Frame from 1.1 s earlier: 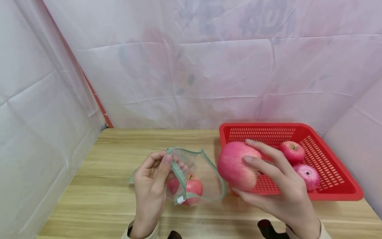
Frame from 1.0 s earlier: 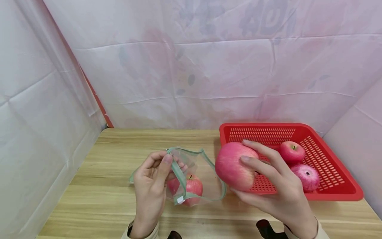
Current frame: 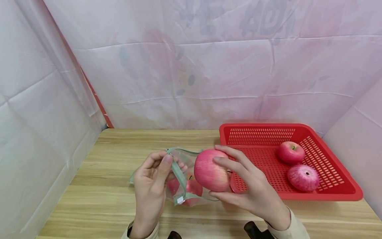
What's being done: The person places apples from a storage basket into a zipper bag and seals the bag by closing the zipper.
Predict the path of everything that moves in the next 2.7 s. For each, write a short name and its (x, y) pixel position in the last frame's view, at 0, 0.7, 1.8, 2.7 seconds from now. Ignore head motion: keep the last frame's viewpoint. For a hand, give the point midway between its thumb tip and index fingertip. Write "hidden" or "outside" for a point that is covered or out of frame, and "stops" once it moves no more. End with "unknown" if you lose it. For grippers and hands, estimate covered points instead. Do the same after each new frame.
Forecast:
red apple: (213, 171) (204, 175) (196, 178) (198, 181)
left hand: (178, 158) (177, 158) (175, 158) (164, 159)
right hand: (218, 180) (208, 182) (199, 189) (209, 187)

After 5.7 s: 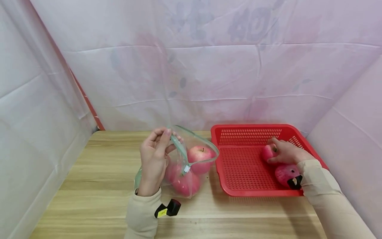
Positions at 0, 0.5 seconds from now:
red apple: (271, 153) (273, 142)
left hand: (176, 132) (178, 140)
right hand: (275, 154) (277, 144)

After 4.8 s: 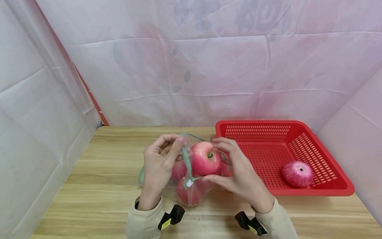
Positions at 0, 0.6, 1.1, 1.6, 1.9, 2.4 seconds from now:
red apple: (206, 178) (206, 178) (206, 178) (206, 178) (206, 178) (198, 175)
red apple: (205, 159) (202, 159) (195, 158) (193, 158) (191, 157) (185, 157)
left hand: (188, 141) (186, 141) (185, 140) (185, 140) (181, 139) (173, 138)
right hand: (214, 165) (220, 178) (212, 172) (207, 172) (210, 170) (236, 164)

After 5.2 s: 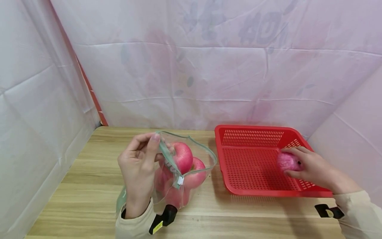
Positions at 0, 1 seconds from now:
right hand: (293, 165) (287, 160)

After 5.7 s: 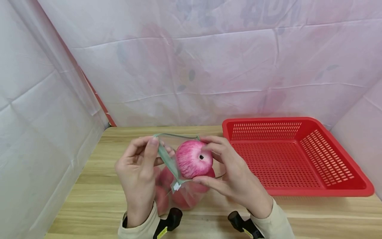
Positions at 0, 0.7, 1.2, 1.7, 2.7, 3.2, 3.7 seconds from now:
clear zipper bag with green trim: (182, 177) (182, 177) (182, 177) (182, 176) (196, 182) (202, 189) (198, 186)
red apple: (201, 182) (199, 181) (199, 180) (199, 181) (209, 194) (212, 210) (208, 207)
pink striped apple: (194, 159) (188, 161) (184, 161) (184, 161) (193, 173) (197, 182) (195, 180)
left hand: (162, 141) (161, 141) (162, 141) (163, 141) (167, 147) (169, 148) (167, 145)
right hand: (204, 167) (205, 166) (205, 164) (207, 165) (237, 147) (227, 167) (225, 173)

